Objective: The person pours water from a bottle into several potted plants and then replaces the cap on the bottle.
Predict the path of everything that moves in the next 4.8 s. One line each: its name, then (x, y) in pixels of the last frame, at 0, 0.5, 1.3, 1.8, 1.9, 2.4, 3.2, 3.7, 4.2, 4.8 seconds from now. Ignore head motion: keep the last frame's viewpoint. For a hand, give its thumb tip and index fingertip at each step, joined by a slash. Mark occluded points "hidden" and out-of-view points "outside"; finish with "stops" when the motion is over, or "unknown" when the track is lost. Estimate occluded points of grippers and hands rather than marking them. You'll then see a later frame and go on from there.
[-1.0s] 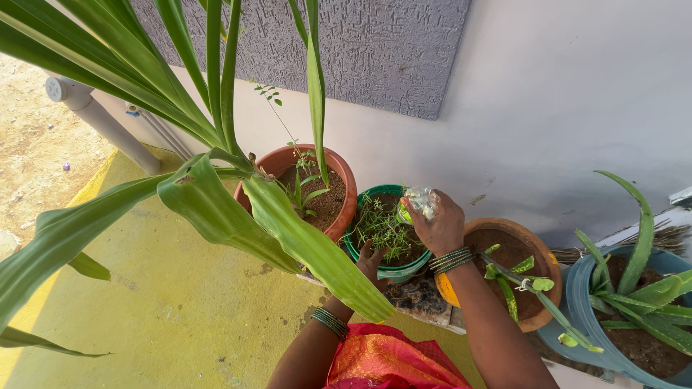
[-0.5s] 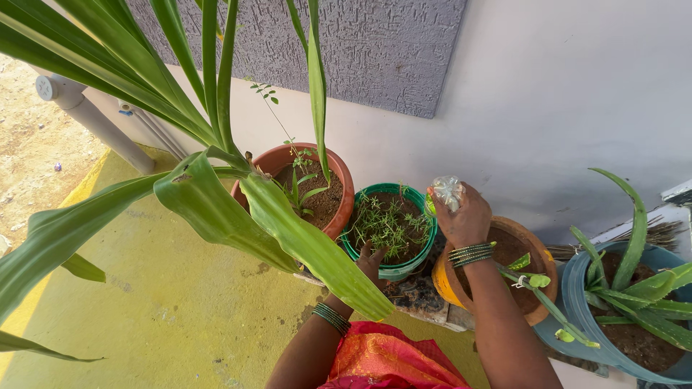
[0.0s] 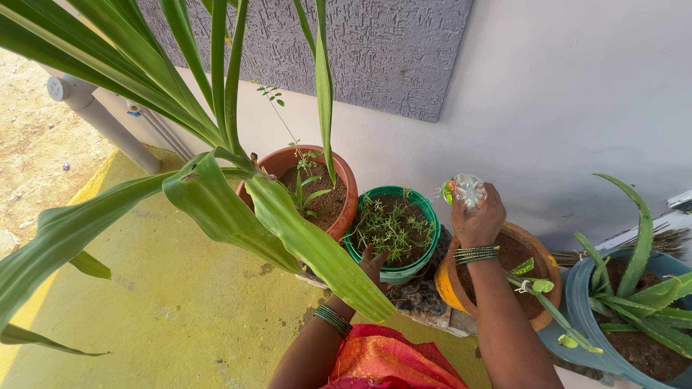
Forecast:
clear plastic bottle with green cap and label: (463, 191) (436, 192) (445, 197) (437, 198) (441, 194) (452, 191) (435, 198) (443, 194) (429, 201) (443, 188)
right hand: (459, 194)/(476, 186) (424, 185)/(437, 184) (441, 198)/(450, 205) (426, 190)/(440, 195) (433, 188)/(444, 190) (440, 184)/(453, 188) (420, 193)/(449, 191) (429, 190)/(456, 190) (417, 194)/(430, 195) (437, 184)/(446, 182)

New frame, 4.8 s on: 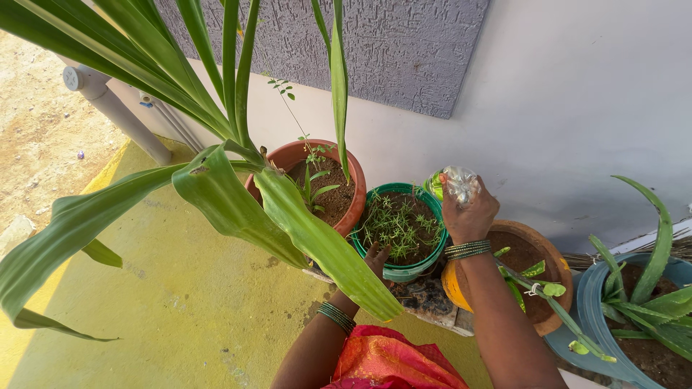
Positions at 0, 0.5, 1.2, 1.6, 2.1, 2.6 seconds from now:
clear plastic bottle with green cap and label: (453, 185) (468, 186) (456, 208) (452, 242) (475, 289) (550, 370)
left hand: (389, 286)/(387, 245) (389, 286)/(387, 246) (395, 283)/(384, 245) (446, 283)/(414, 233) (498, 310)/(475, 268) outside/(565, 359)
right hand: (447, 181)/(456, 179) (463, 183)/(476, 184) (450, 198)/(458, 210) (475, 230)/(459, 250) (509, 299)/(472, 328) outside/(555, 360)

